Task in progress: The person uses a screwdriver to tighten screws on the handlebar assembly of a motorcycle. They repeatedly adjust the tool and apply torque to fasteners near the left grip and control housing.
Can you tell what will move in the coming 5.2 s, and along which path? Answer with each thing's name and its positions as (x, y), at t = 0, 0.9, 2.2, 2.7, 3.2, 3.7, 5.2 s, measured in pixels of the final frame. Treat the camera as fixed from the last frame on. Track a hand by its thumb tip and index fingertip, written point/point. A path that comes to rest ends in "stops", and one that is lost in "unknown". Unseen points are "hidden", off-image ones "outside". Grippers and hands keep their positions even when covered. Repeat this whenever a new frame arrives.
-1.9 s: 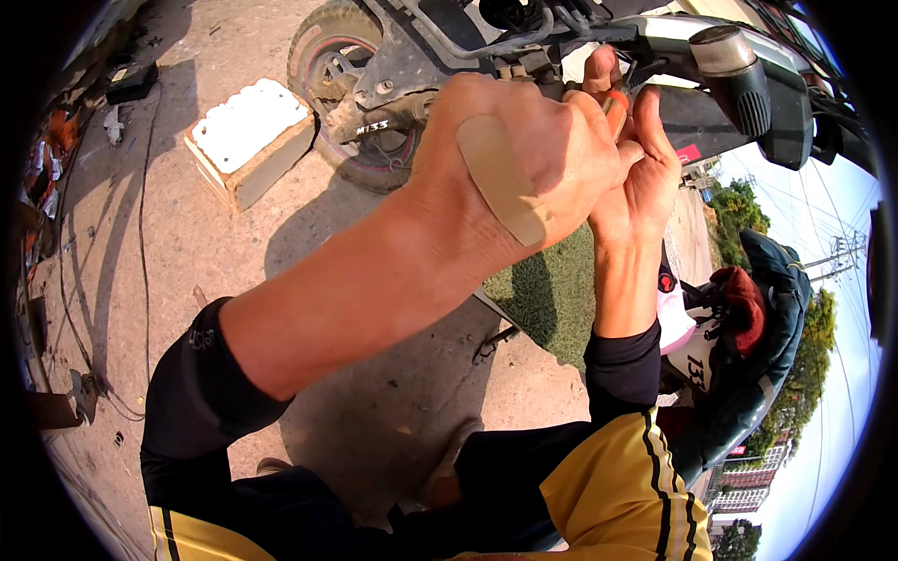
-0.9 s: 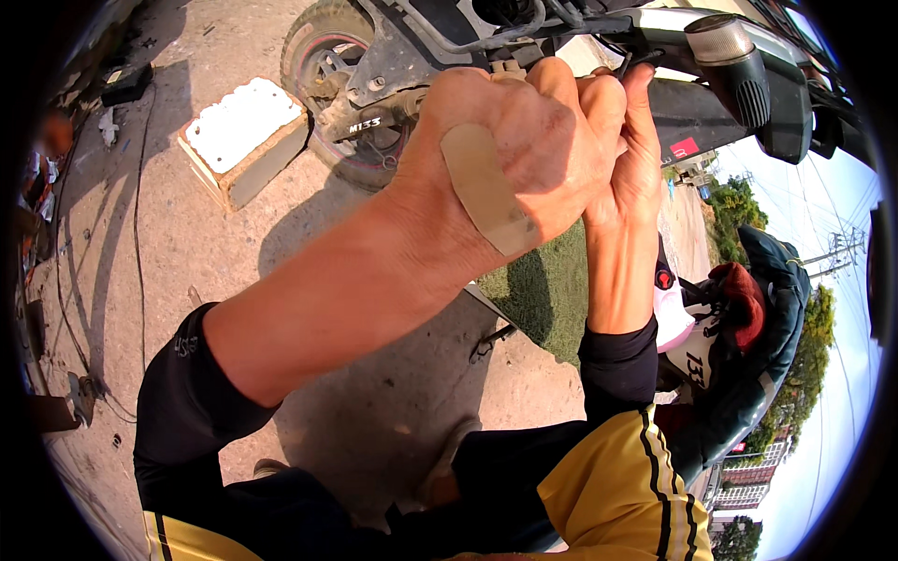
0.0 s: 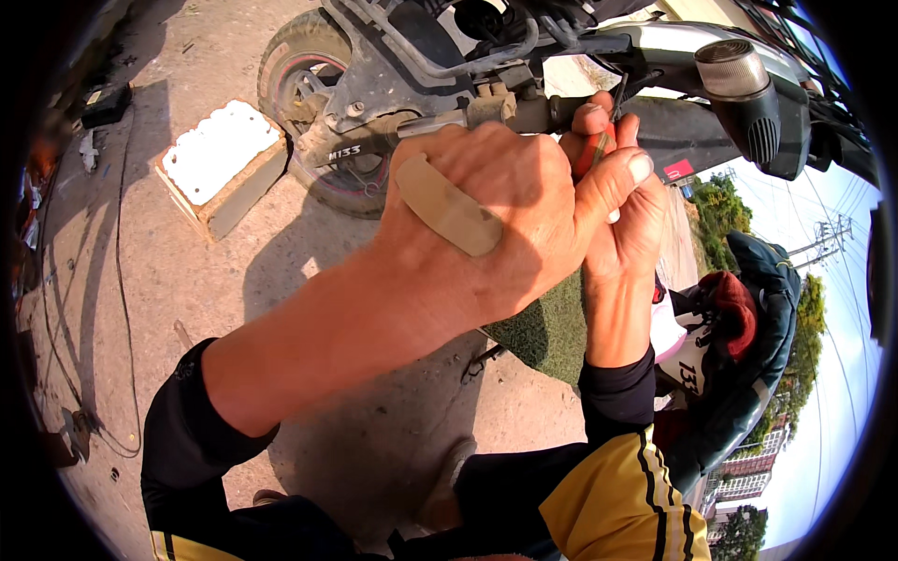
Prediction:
orange-handled screwdriver: (599, 139) (606, 180) (593, 146) (620, 117) (609, 127) (603, 102) (591, 114)
left hand: (618, 189)/(553, 171) (574, 68)/(601, 78) (567, 67)/(603, 81) (604, 81)/(610, 70) (604, 220)/(619, 137) (567, 157)/(610, 101) (579, 149)/(545, 131)
right hand: (640, 116)/(591, 96) (637, 140)/(585, 132) (638, 111)/(578, 93) (657, 112)/(624, 78) (632, 129)/(597, 98) (623, 115)/(596, 76) (619, 99)/(579, 98)

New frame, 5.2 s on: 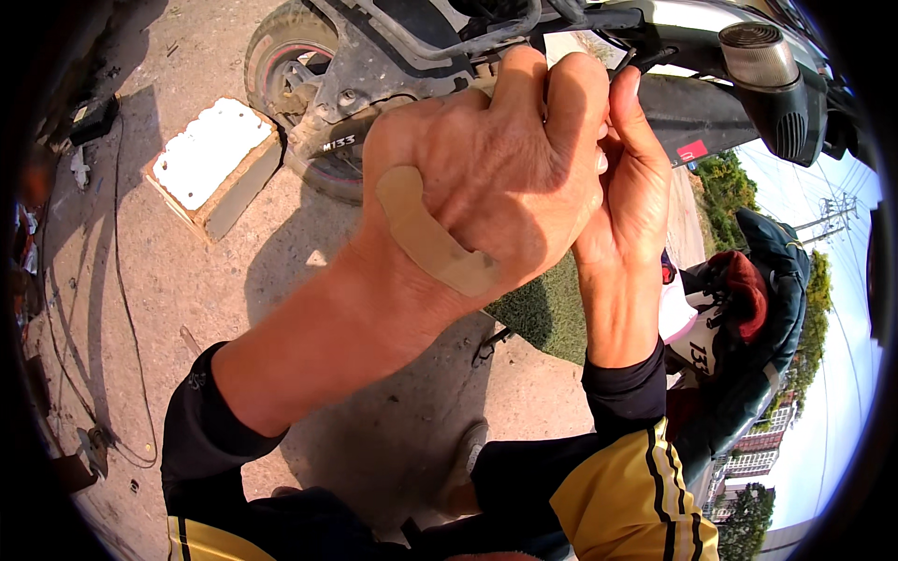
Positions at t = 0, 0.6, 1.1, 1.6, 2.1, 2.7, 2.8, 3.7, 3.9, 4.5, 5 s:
orange-handled screwdriver: (606, 95) (608, 90) (604, 96) (613, 174) (609, 137) (617, 134) (613, 138) (561, 98) (570, 113) (572, 78) (616, 110)
left hand: (595, 134)/(558, 115) (593, 126)/(548, 102) (605, 114)/(548, 116) (586, 50)/(573, 55) outside/(565, 1) (559, 7)/(566, 9) (565, 19)/(566, 21) (610, 136)/(551, 64) (570, 168)/(554, 74) (545, 108)/(564, 63) (581, 111)/(618, 61)
right hand: (635, 79)/(592, 78) (633, 73)/(590, 76) (635, 82)/(585, 79) (615, 149)/(590, 169) (619, 131)/(582, 133) (626, 129)/(596, 122) (617, 133)/(591, 131) (559, 103)/(525, 75) (614, 99)/(568, 81) (614, 68)/(566, 49) (650, 84)/(618, 43)

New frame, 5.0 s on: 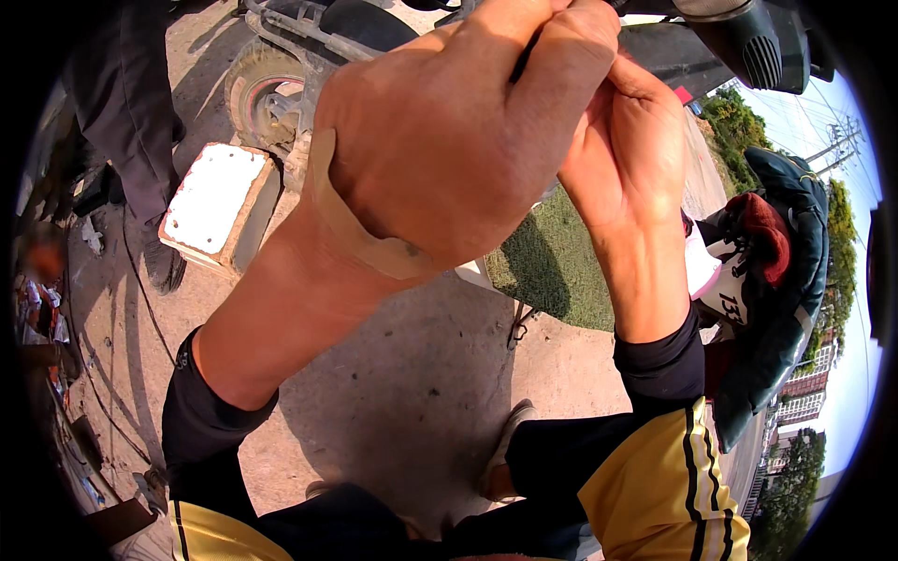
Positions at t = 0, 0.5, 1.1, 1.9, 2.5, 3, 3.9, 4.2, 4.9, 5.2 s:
orange-handled screwdriver: (571, 80) (625, 111) (584, 108) (674, 112) (650, 81) (579, 100) (573, 86) (598, 130) (572, 81) (560, 62)
left hand: (538, 89)/(559, 28) (605, 100)/(599, 53) (517, 118)/(562, 84) (541, 83)/(538, 42) (583, 55)/(585, 20) (563, 46)/(563, 23) (571, 96)/(559, 81) (563, 124)/(554, 80) (534, 85)/(557, 33) (522, 110)/(557, 76)
right hand: (611, 41)/(566, 7) (630, 155)/(659, 71) (534, 166)/(585, 97) (640, 148)/(687, 110) (628, 93)/(659, 59) (564, 96)/(568, 70) (524, 138)/(537, 101) (546, 106)/(573, 59) (588, 75)/(654, 34) (591, 46)/(703, 20)

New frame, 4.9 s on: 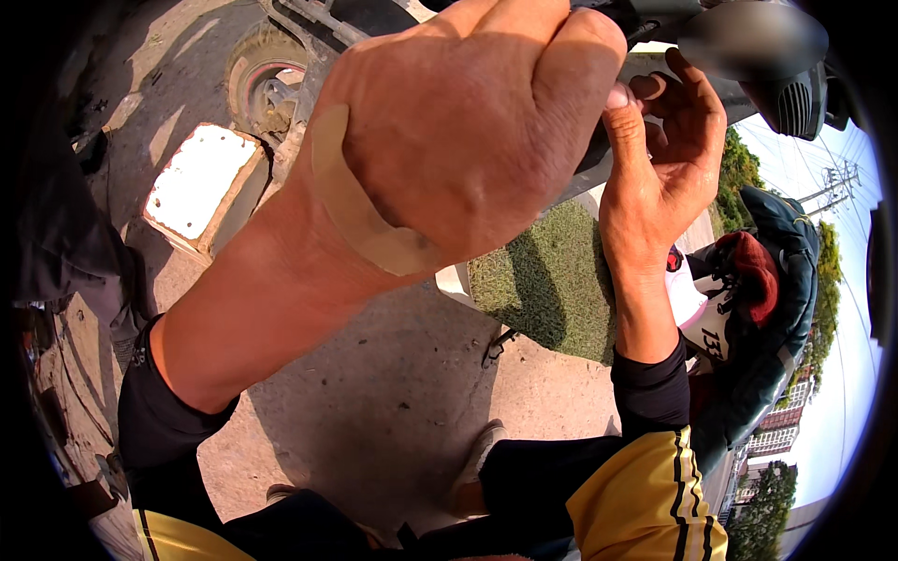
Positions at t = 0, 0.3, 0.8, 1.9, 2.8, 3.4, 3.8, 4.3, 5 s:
orange-handled screwdriver: (590, 94) (580, 73) hidden hidden hidden hidden hidden hidden hidden
left hand: (549, 92)/(583, 40) (532, 119)/(575, 87) (446, 105)/(493, 61) (537, 104)/(573, 49) (531, 96)/(589, 60) (541, 133)/(587, 84) (568, 109)/(609, 74) (555, 92)/(586, 60) (565, 117)/(574, 91)
right hand: (605, 91)/(678, 57) (610, 62)/(728, 50) (622, 63)/(704, 37) (615, 68)/(726, 63) (608, 62)/(703, 31) (612, 54)/(721, 36) (590, 56)/(711, 33) (590, 53)/(712, 30) (605, 65)/(717, 41)

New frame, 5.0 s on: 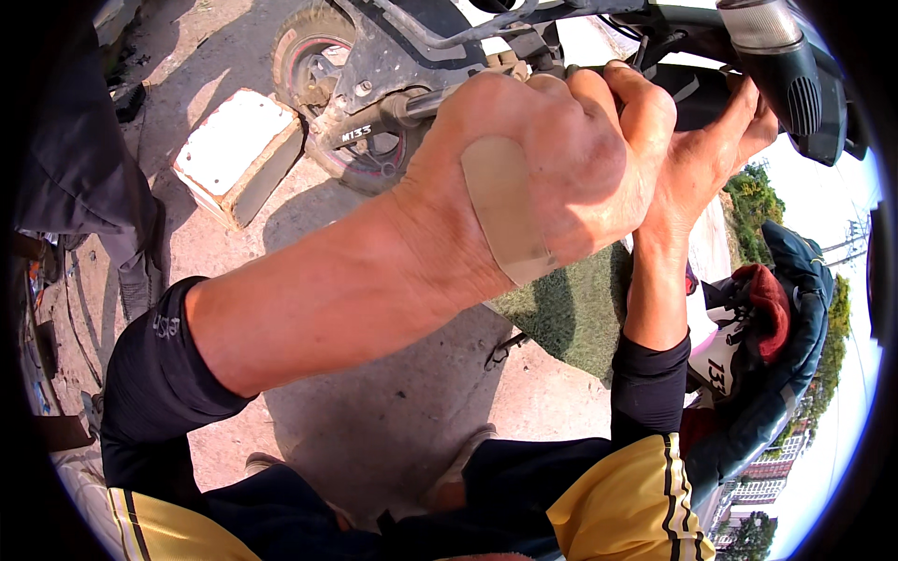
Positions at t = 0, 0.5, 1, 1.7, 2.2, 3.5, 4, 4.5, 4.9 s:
orange-handled screwdriver: hidden (606, 107) (622, 107) (592, 103) (581, 130) hidden (661, 45) outside (522, 11)
left hand: (592, 114)/(602, 89) (617, 164)/(582, 149) (631, 176)/(561, 209) (572, 102)/(566, 149) (573, 54)/(578, 55) (719, 91)/(706, 52) (643, 65)/(648, 31) outside outside/(504, 31)
right hand: (636, 76)/(740, 61) (656, 102)/(604, 101) (661, 86)/(606, 82) (639, 68)/(598, 97) (629, 102)/(568, 100) (699, 56)/(677, 18) (687, 135)/(686, 110) (638, 128)/(646, 101) (683, 125)/(648, 103)

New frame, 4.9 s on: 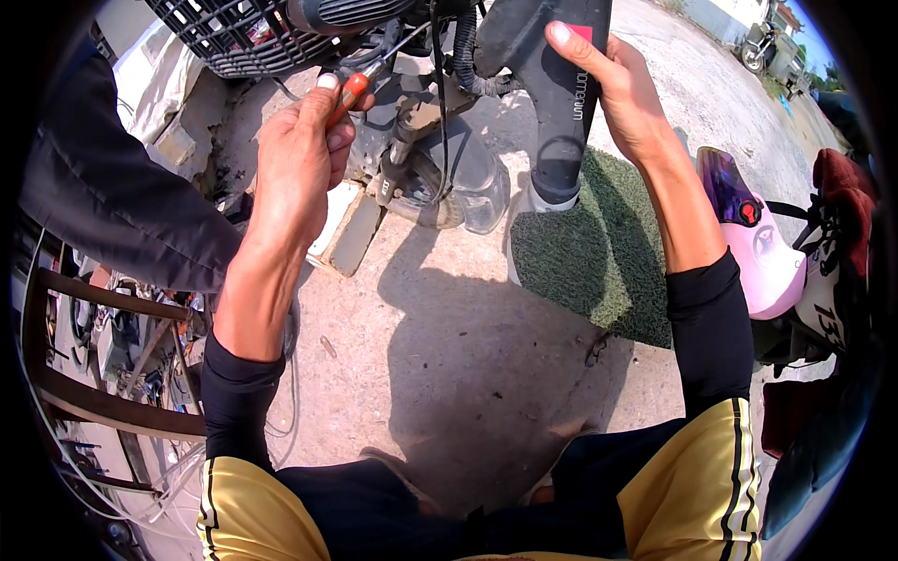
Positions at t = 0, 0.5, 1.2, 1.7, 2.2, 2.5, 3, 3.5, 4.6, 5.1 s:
orange-handled screwdriver: (354, 88) (371, 99) (369, 82) (386, 91) hidden hidden hidden (398, 69) (419, 130) (517, 159)
left hand: (327, 79)/(364, 101) (379, 113)/(358, 105) (374, 81)/(380, 94) (391, 121)/(373, 97) (390, 136)/(372, 97) (389, 127)/(376, 94) (365, 69)/(357, 55) (398, 84)/(383, 66) (409, 113)/(430, 151) (516, 186)/(511, 153)
right hand: (546, 46)/(541, 47) (567, 32)/(537, 37) (575, 35)/(542, 34) (637, 35)/(605, 23) (689, 46)/(648, 18) (682, 45)/(648, 29) (631, 41)/(603, 34) (603, 32)/(575, 30) (542, 57)/(555, 50) (505, 157)/(486, 163)

